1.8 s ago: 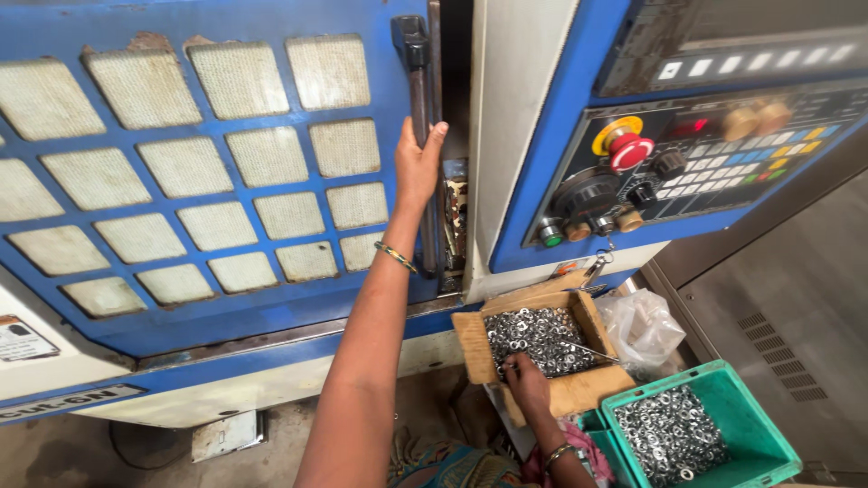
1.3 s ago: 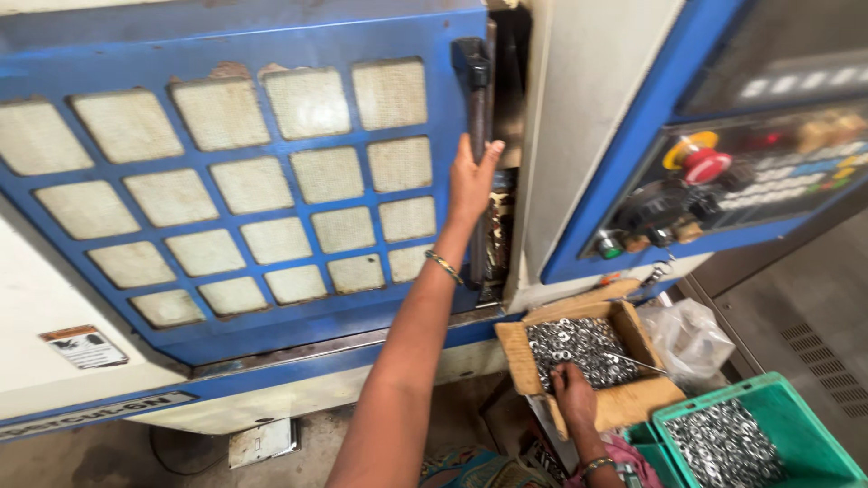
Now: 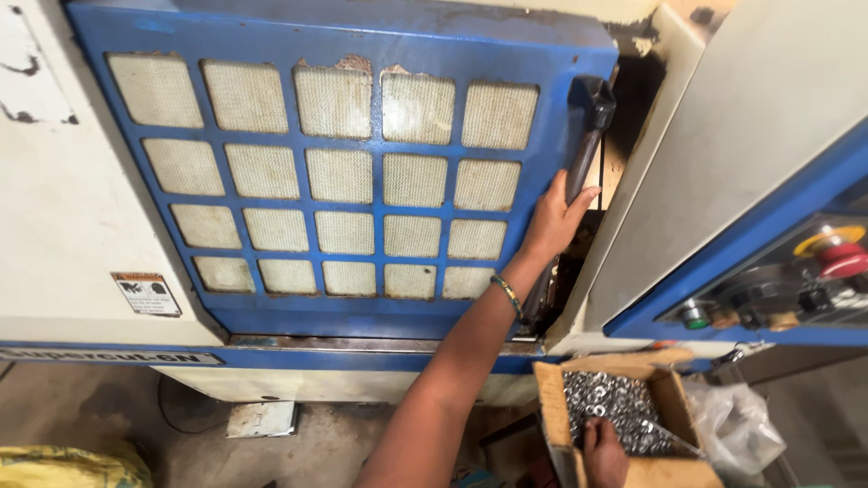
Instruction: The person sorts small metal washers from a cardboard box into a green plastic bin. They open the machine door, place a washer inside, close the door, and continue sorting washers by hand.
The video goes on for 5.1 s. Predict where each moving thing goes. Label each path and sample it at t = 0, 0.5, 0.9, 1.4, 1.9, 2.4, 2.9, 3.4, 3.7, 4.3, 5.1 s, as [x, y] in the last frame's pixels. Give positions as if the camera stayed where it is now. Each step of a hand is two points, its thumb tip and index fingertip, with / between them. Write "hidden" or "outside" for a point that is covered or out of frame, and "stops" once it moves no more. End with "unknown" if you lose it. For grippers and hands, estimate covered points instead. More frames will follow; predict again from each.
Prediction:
blue sliding machine door: [342, 183] [340, 185] [336, 186] [336, 185] [333, 187] [333, 187] [335, 185] [333, 186] [342, 185] [339, 180] [266, 166]
left hand: [596, 186]/[581, 186] [582, 181]/[563, 181] [581, 176]/[552, 167] [572, 180]/[553, 181] [566, 184]/[552, 189] [567, 185]/[554, 190] [567, 185]/[555, 190] [559, 190]/[551, 191] [554, 193]/[543, 196] [559, 199]/[551, 203] [463, 200]/[459, 203]
right hand: [586, 410]/[592, 409] [582, 407]/[586, 408] [581, 410]/[584, 410] [578, 413]/[582, 412] [576, 419]/[581, 418] [573, 419]/[582, 419] [574, 419]/[582, 419] [572, 421]/[580, 420] [574, 423]/[583, 422] [580, 422]/[586, 423] [582, 418]/[588, 420]

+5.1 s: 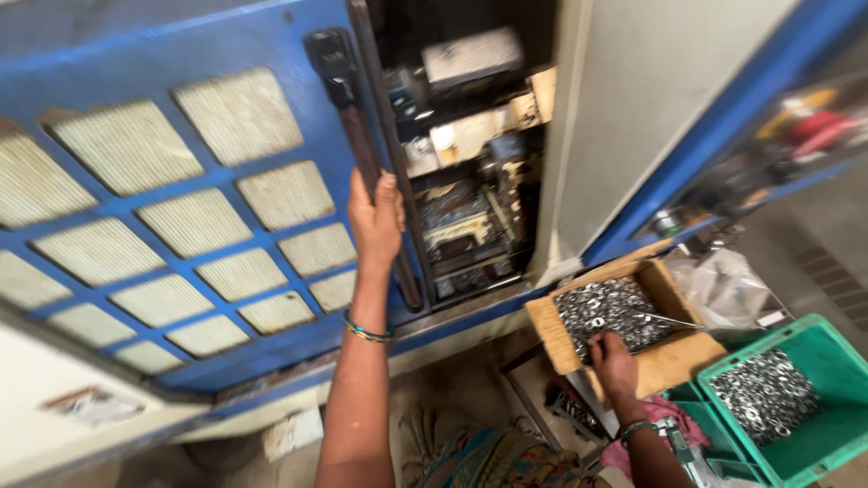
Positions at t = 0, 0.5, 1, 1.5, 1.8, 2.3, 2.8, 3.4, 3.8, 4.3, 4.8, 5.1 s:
blue sliding machine door: [142, 230] [98, 272] [93, 307] [28, 289] [23, 286] [29, 280] [24, 279] [9, 281] stops
small metal washer: hidden [590, 332] [426, 291] [292, 241] [277, 233] [278, 238] [284, 236] [283, 250] [283, 252] [280, 247] stops
left hand: [390, 176]/[388, 179] [175, 233]/[187, 239] [33, 282]/[62, 285] [4, 306]/[35, 309] [1, 309]/[34, 314] outside/[29, 320] outside/[21, 322] stops
right hand: [587, 333]/[593, 332] [582, 322]/[591, 323] [428, 290]/[429, 287] [289, 240]/[293, 239] [274, 233]/[277, 231] [277, 242]/[280, 236] [287, 235]/[285, 234] [279, 248]/[276, 247] stops

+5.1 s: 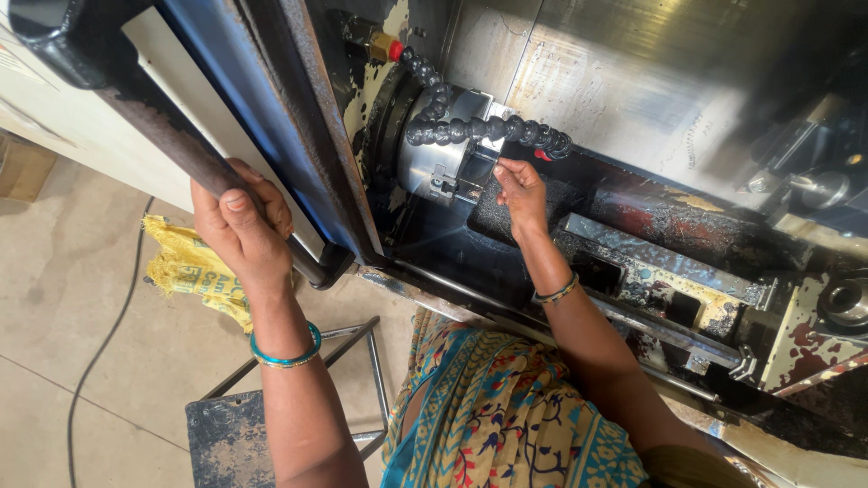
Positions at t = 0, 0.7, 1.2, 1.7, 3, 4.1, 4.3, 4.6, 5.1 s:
blue sliding machine door: [262, 129] [263, 131] [265, 129] [269, 123] [276, 121] [315, 153] [350, 169] [349, 172] [496, 229]
small metal washer: hidden hidden hidden hidden hidden [529, 232] [550, 268] hidden hidden
left hand: [227, 194]/[252, 180] [231, 198]/[255, 184] [236, 201]/[257, 184] [237, 200]/[259, 183] [239, 198]/[263, 181] [267, 172]/[286, 176] [318, 202]/[332, 199] [433, 258]/[438, 240] [653, 339]/[651, 318]
right hand: [497, 169]/[497, 164] [498, 170]/[499, 162] [498, 194]/[501, 167] [488, 209]/[505, 161] [488, 206]/[503, 166] [524, 210]/[520, 194] [554, 241]/[548, 234] [640, 331]/[629, 322] outside

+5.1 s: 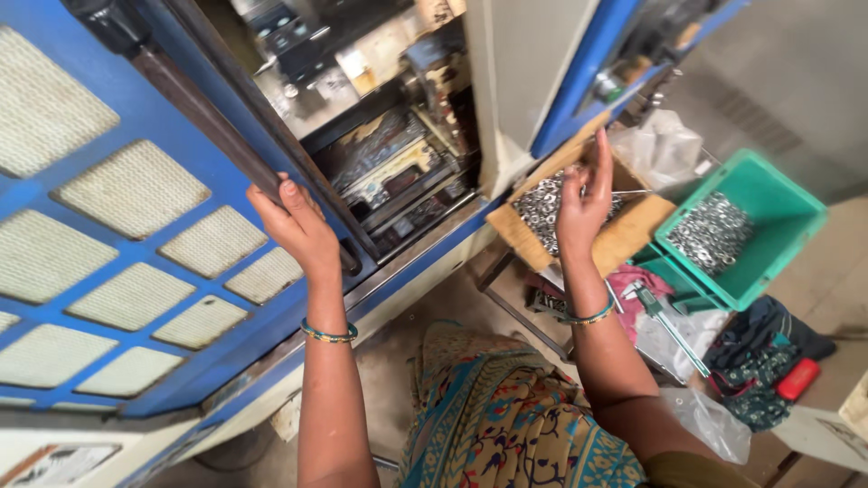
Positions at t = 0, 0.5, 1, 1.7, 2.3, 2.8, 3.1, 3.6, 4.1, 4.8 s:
blue sliding machine door: [136, 237] [189, 182] [254, 158] [311, 212] [321, 145] stops
small metal washer: hidden hidden hidden [605, 223] [620, 238] [613, 204] [625, 193] [588, 189] [591, 188] [600, 189]
left hand: [285, 181]/[285, 177] [409, 117]/[406, 117] [452, 92]/[442, 87] [492, 184]/[464, 160] [611, 246]/[612, 238] [600, 205]/[602, 205] [615, 197]/[614, 199] [591, 187]/[590, 196] [589, 187]/[590, 188] [561, 175]/[570, 181]
right hand: [568, 170]/[596, 137] [577, 151]/[609, 96] [596, 170]/[597, 122] [611, 222]/[600, 213] [633, 243]/[632, 233] [625, 207]/[626, 187] [629, 200]/[635, 178] [679, 123]/[681, 51] [683, 117]/[681, 57] [611, 174]/[608, 109]

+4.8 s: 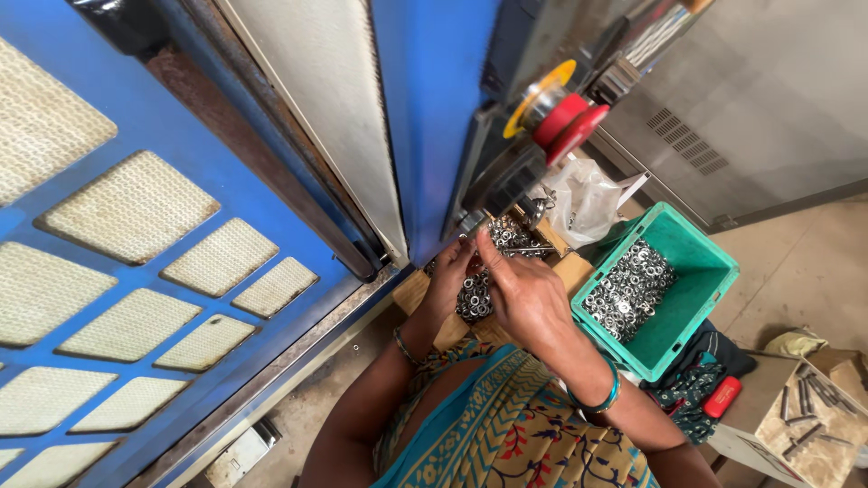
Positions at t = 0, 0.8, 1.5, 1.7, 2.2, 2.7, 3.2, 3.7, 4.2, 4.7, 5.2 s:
small metal washer: [506, 264] [511, 279] [531, 284] [529, 276] [528, 259] [494, 256] [504, 250] [503, 256] [502, 262] [502, 268] [522, 282]
left hand: [471, 240]/[481, 244] [501, 275]/[511, 271] [504, 273]/[524, 274] [504, 270]/[521, 267] [502, 256]/[523, 255] [483, 254]/[493, 255] [494, 252]/[501, 248] [486, 253]/[497, 247] [489, 264]/[497, 257] [495, 272]/[503, 269] [512, 286]/[521, 283]
right hand: [498, 281]/[484, 224] [517, 294]/[517, 269] [530, 295]/[537, 274] [528, 287]/[539, 273] [541, 261]/[556, 230] [558, 221]/[558, 156] [565, 216]/[553, 159] [502, 279]/[481, 229] [496, 298]/[474, 260] [444, 466]/[425, 427] outside/[350, 473]

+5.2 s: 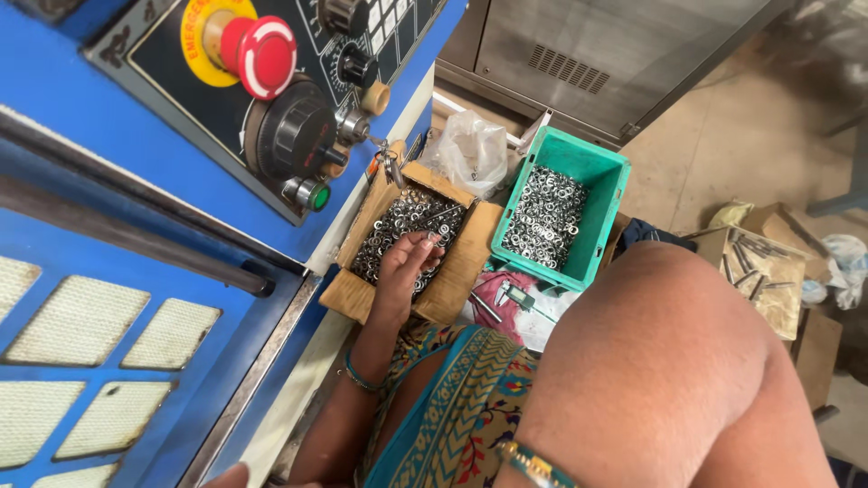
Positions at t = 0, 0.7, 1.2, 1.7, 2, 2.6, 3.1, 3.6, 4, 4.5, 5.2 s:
small metal washer: [434, 237] [424, 250] [423, 244] [431, 250] [423, 249] [430, 262] [470, 266] [494, 283] [499, 280] [508, 282] [522, 294]
cylindrical steel plug gauge: [486, 308] [486, 308] [486, 308] [477, 306] [473, 306] [466, 305] [520, 299] [522, 300] [523, 299] [525, 304] [516, 316]
left hand: [425, 244]/[435, 239] [412, 253]/[424, 248] [418, 240]/[430, 238] [418, 252]/[431, 251] [416, 254]/[424, 252] [424, 256]/[431, 260] [459, 264]/[470, 265] [486, 279]/[499, 273] [492, 279]/[504, 272] [502, 286]/[515, 275] [516, 303]/[537, 293]
right hand: [297, 477]/[255, 456] [356, 440]/[317, 426] [423, 268]/[414, 235] [427, 260]/[433, 244] [472, 297]/[477, 293] [465, 303]/[474, 295] [526, 310]/[515, 292] [522, 310]/[528, 284] [524, 312]/[532, 284] [524, 310]/[528, 294] [533, 322]/[511, 334]

